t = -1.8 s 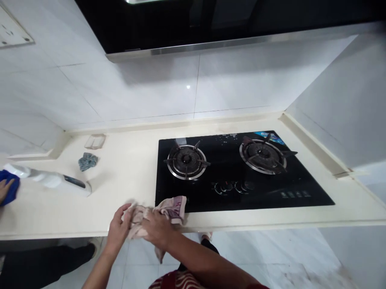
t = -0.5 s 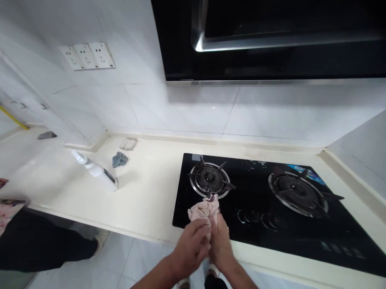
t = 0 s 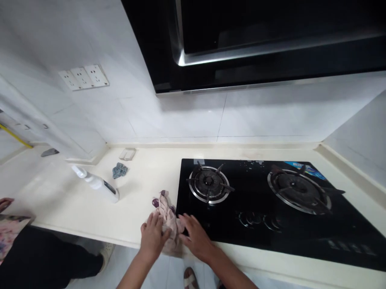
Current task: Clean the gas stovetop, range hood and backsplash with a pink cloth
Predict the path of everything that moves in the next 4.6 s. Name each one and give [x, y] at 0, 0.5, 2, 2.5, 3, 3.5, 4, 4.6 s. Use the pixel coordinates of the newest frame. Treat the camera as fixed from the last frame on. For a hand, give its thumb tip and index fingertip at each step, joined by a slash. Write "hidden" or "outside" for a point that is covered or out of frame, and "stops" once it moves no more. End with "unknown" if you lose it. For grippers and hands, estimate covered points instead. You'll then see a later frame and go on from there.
pink cloth with purple patch: [168, 220] [168, 200] [160, 154] [147, 200] [121, 220] [161, 252] [206, 266] [198, 224]
left hand: [167, 229]/[165, 216] [174, 214]/[174, 202] [166, 155]/[163, 153] [155, 204]/[150, 196] [127, 229]/[123, 218] [175, 269]/[170, 251] [211, 264]/[207, 251] [158, 226]/[160, 223]
right hand: [183, 237]/[179, 217] [181, 229]/[178, 210] unknown

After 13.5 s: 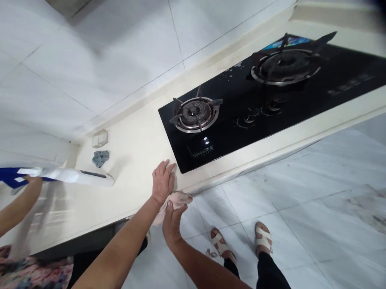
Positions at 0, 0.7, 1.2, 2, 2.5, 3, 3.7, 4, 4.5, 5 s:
pink cloth with purple patch: [173, 205] [221, 179] [143, 241] [216, 232] [214, 190] [208, 192] [218, 185] [184, 198] [226, 184] [202, 191]
left hand: [171, 173]/[174, 164] [142, 197]/[143, 186] [129, 193]/[135, 189] [196, 227]/[204, 226] [189, 193]/[187, 196] [171, 199]/[171, 208] [200, 186]/[200, 193] [149, 206]/[152, 211] unknown
right hand: [166, 204]/[176, 195] [205, 183]/[207, 176] [150, 233]/[149, 235] [206, 214]/[220, 217] [216, 182]/[224, 171] [211, 181]/[215, 173] [228, 176]/[238, 169] [192, 190]/[188, 181] [223, 188]/[224, 183] [206, 183]/[206, 183]

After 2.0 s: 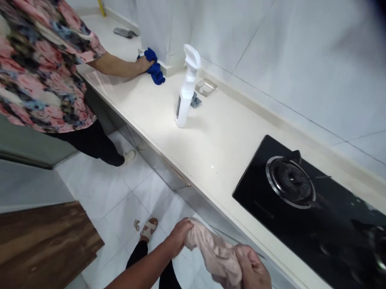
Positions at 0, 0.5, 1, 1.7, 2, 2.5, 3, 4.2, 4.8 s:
pink cloth with purple patch: [214, 253] [240, 231] [235, 226] [246, 234] [214, 202] [261, 247] [229, 218] [233, 153] [251, 146]
left hand: [194, 224]/[197, 229] [220, 206]/[215, 204] [205, 190]/[197, 192] [241, 219]/[229, 218] [191, 172]/[184, 174] unknown
right hand: [238, 245]/[235, 255] [252, 233]/[257, 232] [243, 224]/[249, 223] [264, 243]/[269, 247] [222, 206]/[226, 197] [258, 247]/[256, 241] [237, 218]/[234, 217] [247, 162]/[250, 156] [253, 147]/[248, 137]

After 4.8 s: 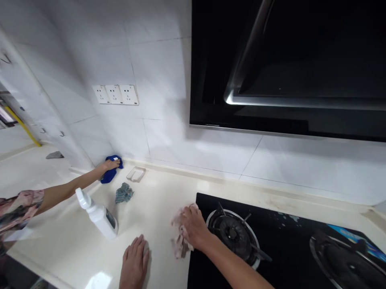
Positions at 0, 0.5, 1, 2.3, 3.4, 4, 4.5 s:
pink cloth with purple patch: [184, 230] [195, 205] hidden [286, 244] outside [177, 268] outside
right hand: [185, 232]/[179, 220] [195, 213]/[190, 202] unknown

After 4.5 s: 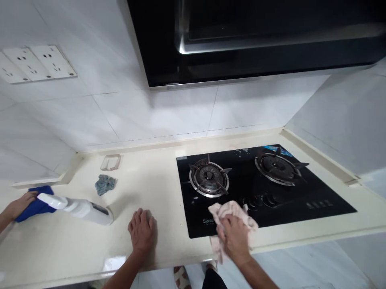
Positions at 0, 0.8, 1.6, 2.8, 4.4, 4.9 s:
pink cloth with purple patch: [232, 226] [140, 250] [154, 219] [150, 257] [134, 240] [129, 179]
left hand: [149, 218]/[146, 211] [143, 260]/[129, 240] [162, 236]/[162, 214] [161, 264]/[156, 267] [152, 236]/[151, 221] [142, 168]/[138, 164]
right hand: [219, 224]/[219, 220] [144, 230]/[141, 237] [216, 227]/[212, 212] [217, 226]/[212, 211] unknown

